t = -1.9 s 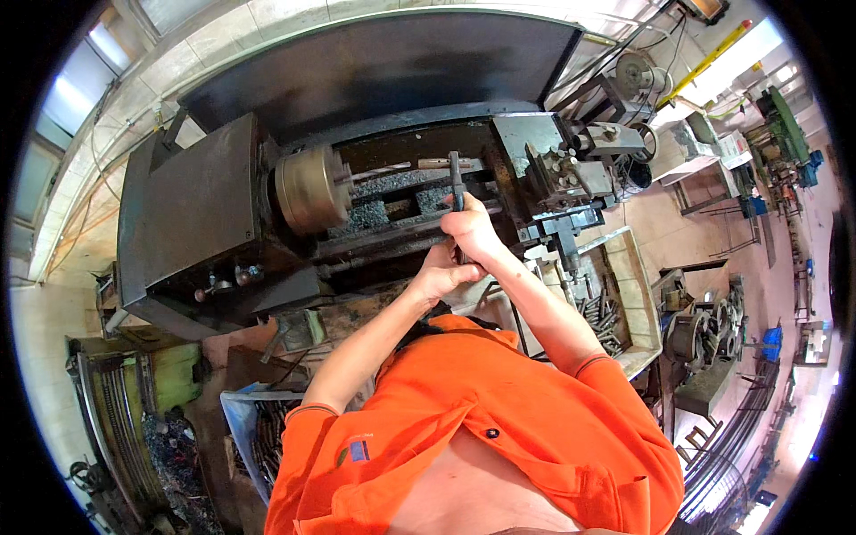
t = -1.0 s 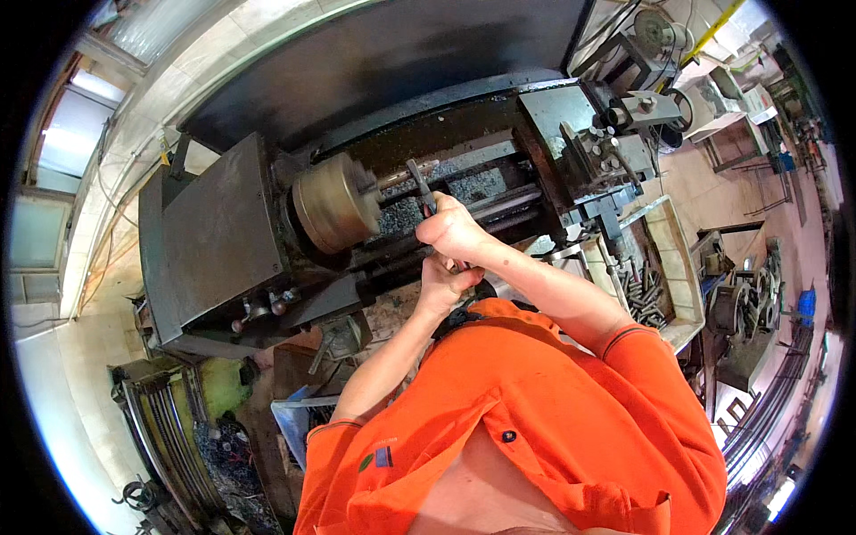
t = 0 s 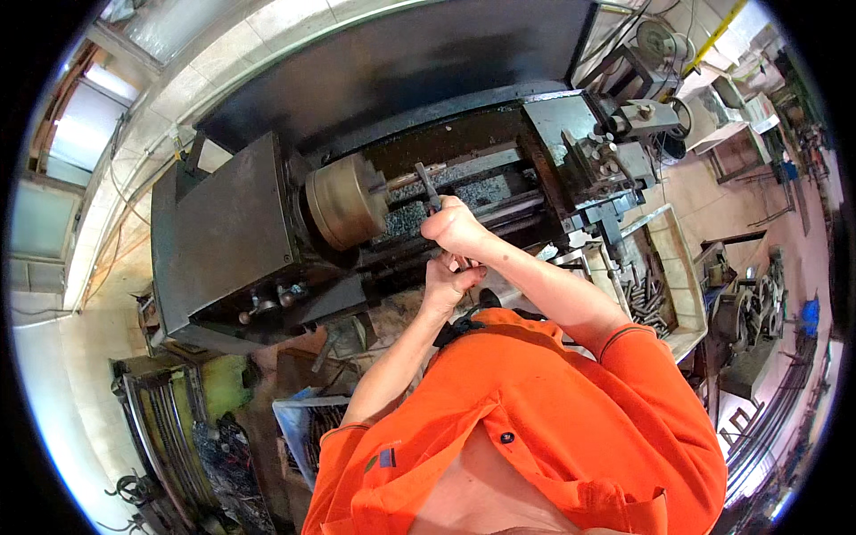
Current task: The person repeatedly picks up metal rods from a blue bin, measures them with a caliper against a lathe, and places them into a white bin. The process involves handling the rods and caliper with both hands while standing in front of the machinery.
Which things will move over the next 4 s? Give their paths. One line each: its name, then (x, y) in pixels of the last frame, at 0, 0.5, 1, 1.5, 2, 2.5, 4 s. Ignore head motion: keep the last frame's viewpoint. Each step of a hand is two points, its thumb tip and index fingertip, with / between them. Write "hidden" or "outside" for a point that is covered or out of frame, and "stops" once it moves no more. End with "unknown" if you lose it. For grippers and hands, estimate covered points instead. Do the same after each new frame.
dark metal pliers: (435, 203) (428, 195) (454, 190) (465, 192) (571, 267) (631, 311) (536, 302)
short perforated metal rod: (408, 178) (404, 175) (432, 163) (447, 161) (593, 240) hidden hidden
left hand: (484, 271)/(474, 261) (482, 259)/(473, 252) (491, 262)/(480, 254) (506, 264)/(491, 256) (534, 325)/(528, 277) (490, 325)/(487, 300) (330, 422)/(334, 425)
right hand: (429, 220)/(431, 215) (423, 214)/(429, 218) (439, 211)/(446, 213) (458, 211)/(460, 216) (549, 287)/(549, 263) (640, 312)/(632, 306) (558, 295)/(537, 292)

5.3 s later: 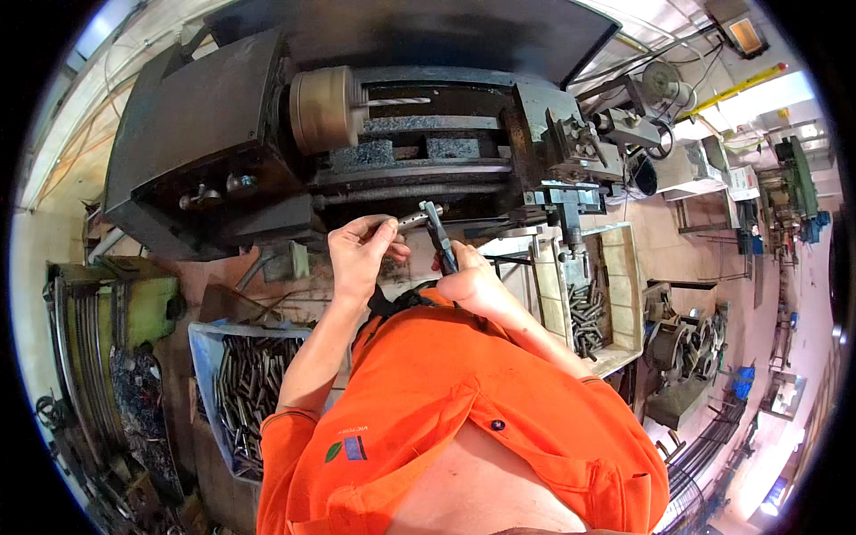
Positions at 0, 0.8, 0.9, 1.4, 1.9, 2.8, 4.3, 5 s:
dark metal pliers: (443, 247) (466, 214) (467, 206) (467, 159) (458, 141) (425, 142) (412, 136) (447, 136)
short perforated metal rod: (415, 219) (451, 171) (452, 165) (457, 118) (442, 106) (401, 109) (396, 105) (430, 103)
left hand: (394, 221)/(397, 222) (428, 265)/(431, 241) (447, 288)/(451, 253) (471, 240)/(471, 209) (477, 212)/(477, 197) (449, 219)/(447, 212) (441, 207)/(436, 206) (463, 217)/(456, 206)
right hand: (445, 281)/(445, 265) (451, 241)/(458, 223) (448, 230)/(456, 214) (452, 177)/(457, 158) (444, 160)/(451, 155) (415, 164)/(420, 156) (403, 156)/(413, 157) (438, 153)/(439, 155)

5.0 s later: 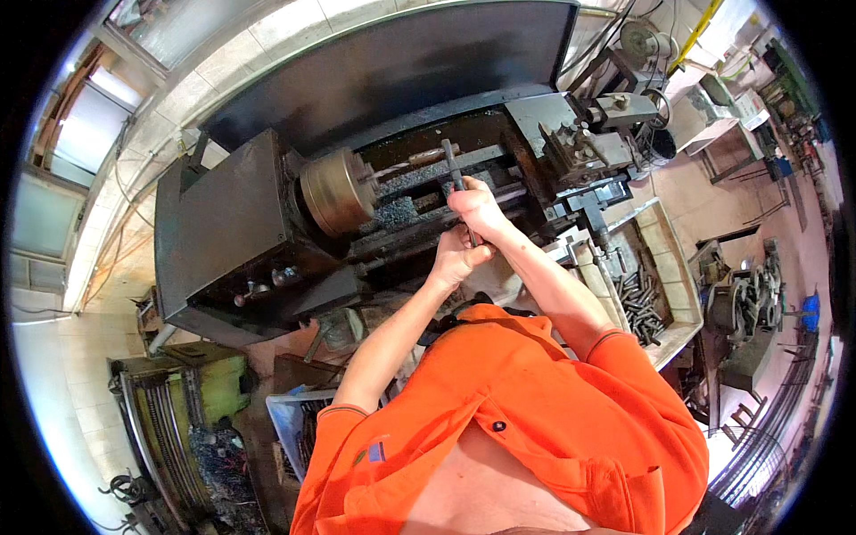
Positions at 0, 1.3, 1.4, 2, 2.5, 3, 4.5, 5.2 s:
dark metal pliers: (457, 182) (580, 302) (576, 302) (544, 297) (552, 303) (521, 286) (485, 284) (493, 248)
short perforated metal rod: hidden hidden hidden hidden hidden (320, 412) (451, 272) (471, 210)
left hand: (492, 253)/(485, 244) (346, 375)/(349, 380) (326, 400)/(336, 406) (348, 397)/(345, 395) (351, 395)/(350, 396) (313, 421)/(318, 418) (433, 296)/(422, 283) (478, 308)/(475, 277)
right hand: (454, 200)/(456, 201) (611, 289)/(585, 290) (590, 284)/(565, 289) (565, 279)/(544, 287) (567, 290)/(547, 296) (538, 282)/(521, 281) (490, 317)/(485, 295) (480, 268)/(483, 256)

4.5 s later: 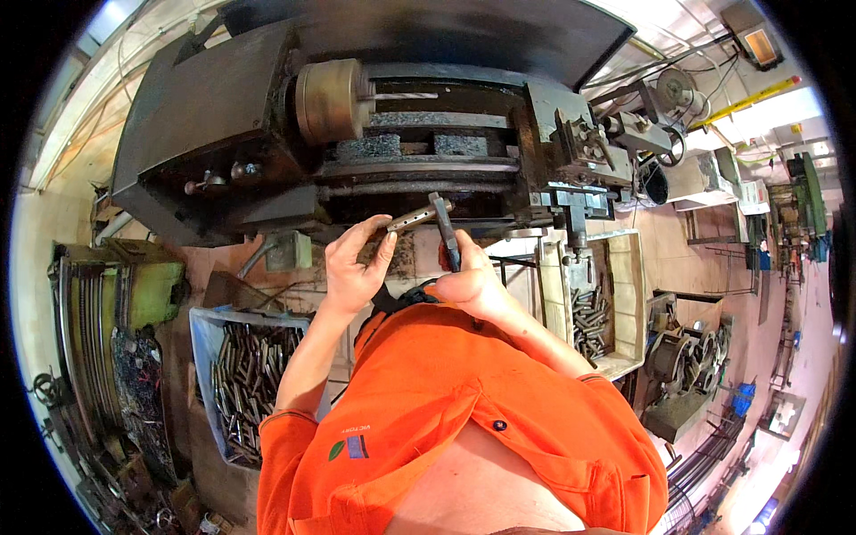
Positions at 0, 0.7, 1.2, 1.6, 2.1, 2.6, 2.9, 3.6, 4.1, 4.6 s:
dark metal pliers: (449, 242) (469, 209) (476, 163) (475, 142) (420, 138) (448, 139) (443, 140) (418, 133) stops
short perforated metal rod: (419, 217) (458, 164) (468, 118) (458, 103) (401, 103) (428, 105) (421, 106) (402, 102) stops
left hand: (393, 235)/(385, 219) (433, 267)/(439, 235) (475, 237)/(474, 212) (484, 212)/(488, 196) (448, 206)/(445, 204) (461, 213)/(453, 206) (461, 212)/(456, 204) (443, 206)/(437, 201) (447, 205)/(441, 199) (448, 206)/(443, 196)
right hand: (445, 278)/(446, 254) (448, 226)/(455, 215) (461, 174)/(462, 157) (459, 158)/(462, 144) (411, 157)/(419, 151) (428, 159)/(436, 153) (427, 158)/(433, 151) (405, 154)/(415, 151) (410, 148)/(415, 148) (411, 147)/(416, 148)

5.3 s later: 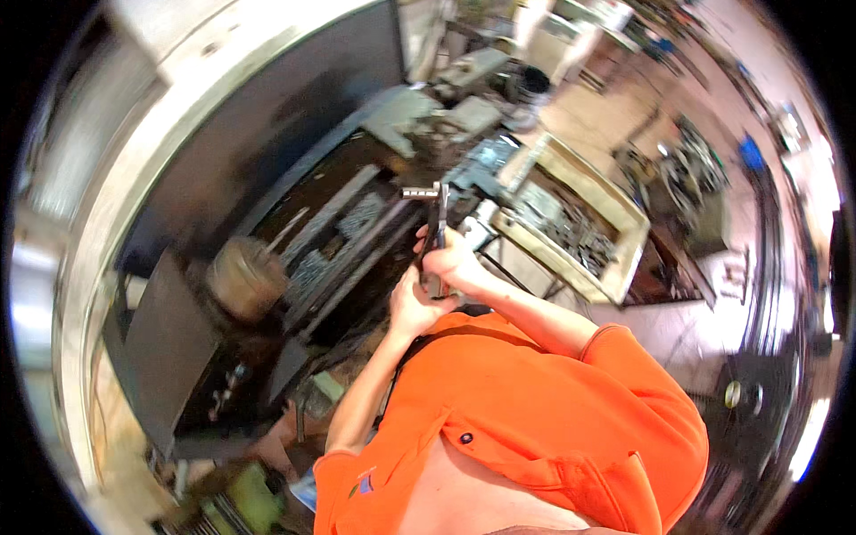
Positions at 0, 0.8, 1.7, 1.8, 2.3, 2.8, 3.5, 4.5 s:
dark metal pliers: (437, 235) (546, 257) (458, 292) (458, 290) (458, 278) (395, 312) (404, 293) (392, 231)
short perforated metal rod: hidden hidden hidden hidden (333, 484) (339, 324) (364, 295) (356, 205)
left hand: (453, 298)/(430, 272) (404, 342)/(395, 343) (348, 445)/(351, 449) (348, 445)/(350, 450) (339, 493)/(345, 485) (344, 350)/(329, 346) (363, 317)/(354, 310) (437, 302)/(421, 279)
right hand: (429, 257)/(421, 238) (563, 240)/(555, 250) (467, 268)/(461, 282) (467, 267)/(461, 281) (465, 261)/(452, 276) (428, 329)/(400, 327) (423, 319)/(413, 307) (387, 250)/(386, 242)

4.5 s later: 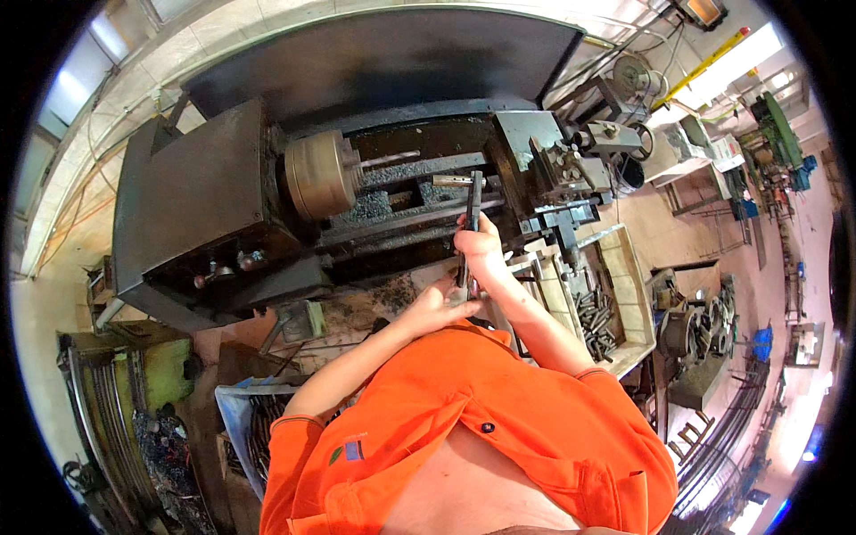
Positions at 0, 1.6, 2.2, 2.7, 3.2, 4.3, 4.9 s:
dark metal pliers: (472, 222) (421, 191) (434, 187) (419, 191) (431, 182) (425, 188) (534, 266)
short perforated metal rod: (456, 179) (398, 161) (410, 159) (396, 162) (408, 155) (400, 160) (558, 239)
left hand: (474, 306)/(469, 278) (456, 263)/(446, 254) (462, 262)/(452, 252) (453, 262)/(444, 255) (458, 254)/(454, 247) (463, 259)/(455, 245) (499, 319)/(499, 273)
right hand: (458, 236)/(461, 227) (411, 210)/(417, 201) (422, 209)/(428, 204) (408, 210)/(415, 205) (415, 203)/(420, 203) (418, 210)/(424, 207) (513, 286)/(523, 253)

